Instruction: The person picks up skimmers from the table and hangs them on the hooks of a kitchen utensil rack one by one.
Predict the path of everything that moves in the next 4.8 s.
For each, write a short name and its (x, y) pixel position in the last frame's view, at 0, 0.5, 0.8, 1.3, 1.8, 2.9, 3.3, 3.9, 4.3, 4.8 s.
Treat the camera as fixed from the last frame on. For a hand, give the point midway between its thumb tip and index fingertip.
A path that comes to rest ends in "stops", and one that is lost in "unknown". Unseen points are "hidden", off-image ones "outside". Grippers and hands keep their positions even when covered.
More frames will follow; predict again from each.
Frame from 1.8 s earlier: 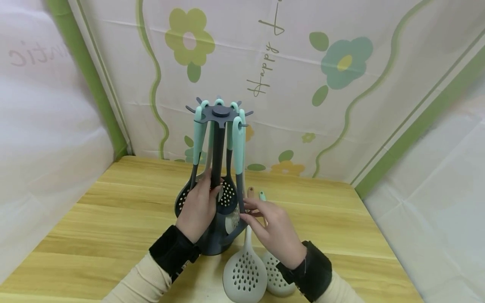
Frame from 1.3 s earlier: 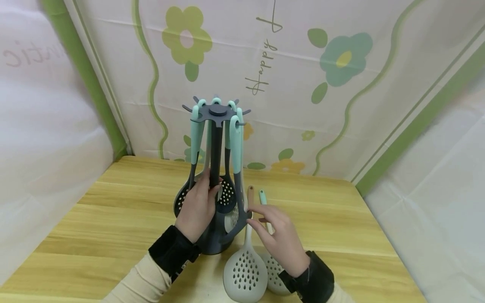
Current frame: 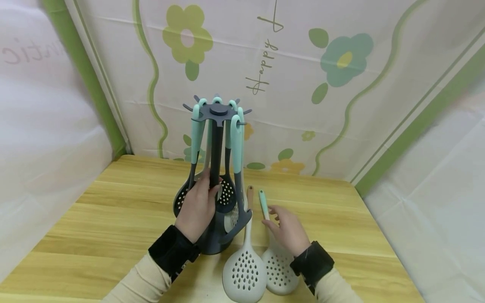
gray skimmer with mint handle: (271, 236) (271, 236) (271, 236) (272, 235) (273, 235) (278, 230) (279, 222) (274, 214) (271, 209) (269, 199)
right hand: (265, 216) (267, 216) (269, 215) (268, 221) (269, 229) (274, 219) (275, 211) (272, 205) (269, 202) (267, 194)

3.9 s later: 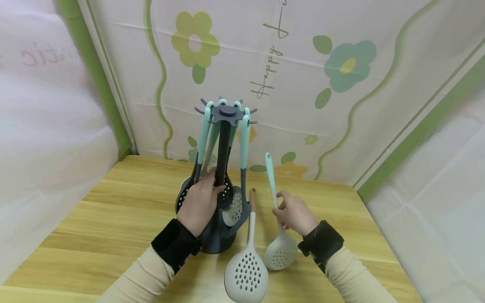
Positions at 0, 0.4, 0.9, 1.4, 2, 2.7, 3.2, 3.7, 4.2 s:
gray skimmer with mint handle: (277, 213) (274, 207) (272, 197) (270, 193) (263, 190) (257, 188) (254, 187) (253, 187) (248, 187)
right hand: (274, 206) (272, 203) (270, 194) (268, 192) (262, 193) (256, 193) (253, 192) (251, 192) (246, 192)

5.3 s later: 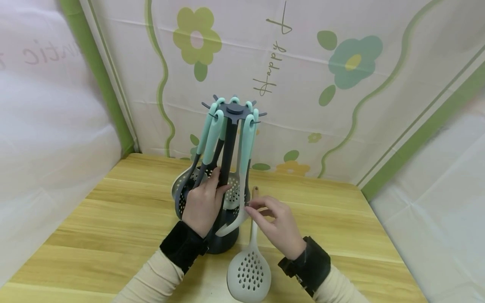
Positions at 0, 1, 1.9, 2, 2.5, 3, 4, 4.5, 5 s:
white skimmer with wooden handle: (253, 242) (253, 242) (252, 238) (252, 238) (252, 237) (254, 234) (262, 225) (262, 217) (263, 215)
right hand: (247, 210) (256, 214) (255, 221) (255, 221) (253, 222) (254, 222) (263, 212) stops

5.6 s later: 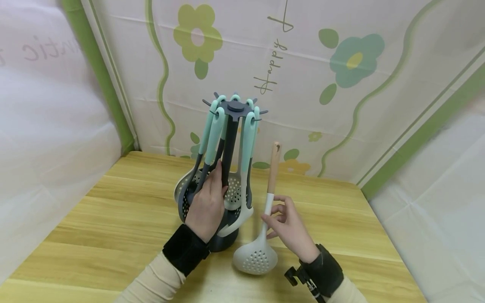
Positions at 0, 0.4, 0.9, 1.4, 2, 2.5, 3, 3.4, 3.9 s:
white skimmer with wooden handle: (268, 208) (271, 203) (271, 196) (263, 193) (244, 196) (236, 197) (234, 198) (231, 199) (227, 192)
left hand: (223, 175) (223, 176) (223, 177) (223, 177) (221, 177) (220, 182) (218, 191) stops
right hand: (267, 208) (268, 205) (268, 202) (258, 207) (239, 214) (231, 212) (229, 211) (226, 212) (222, 203)

